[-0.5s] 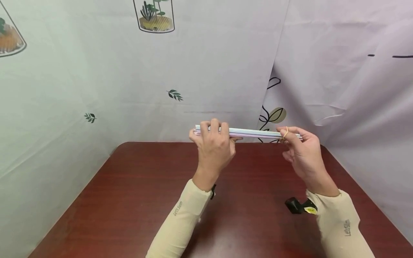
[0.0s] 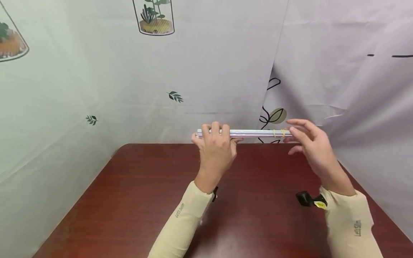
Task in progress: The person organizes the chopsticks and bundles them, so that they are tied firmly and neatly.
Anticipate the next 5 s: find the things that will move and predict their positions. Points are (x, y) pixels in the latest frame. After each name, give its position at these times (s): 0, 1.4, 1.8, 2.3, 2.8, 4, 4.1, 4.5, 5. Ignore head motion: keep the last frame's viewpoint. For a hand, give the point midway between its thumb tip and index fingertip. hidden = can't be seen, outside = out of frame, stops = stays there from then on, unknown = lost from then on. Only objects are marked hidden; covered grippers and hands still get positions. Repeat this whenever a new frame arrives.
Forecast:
bundle of pastel chopsticks: (248, 133) (266, 143) (262, 140) (259, 139) (262, 144) (267, 144) (267, 143) (261, 138) (263, 140)
yellow rubber band: (279, 134) hidden (267, 140) (267, 139) (265, 141) (267, 144) (267, 143) (260, 138) (262, 141)
left hand: (231, 134) (237, 142) (236, 138) (233, 139) (235, 141) (246, 139) (243, 138) (237, 135) (238, 137)
right hand: (286, 129) (262, 140) (274, 137) (271, 137) (255, 140) (275, 144) (277, 141) (287, 133) (284, 137)

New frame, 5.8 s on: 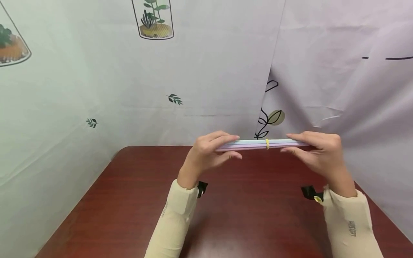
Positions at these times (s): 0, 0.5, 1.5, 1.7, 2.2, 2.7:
bundle of pastel chopsticks: (267, 144) (269, 148) (265, 138) (262, 139) (253, 144) (241, 148)
yellow rubber band: (267, 144) (268, 148) (265, 138) (262, 139) (253, 144) (241, 148)
left hand: (238, 150) (240, 150) (238, 144) (235, 143) (229, 147) (221, 151)
right hand: (286, 145) (291, 151) (287, 138) (284, 138) (274, 148) (258, 150)

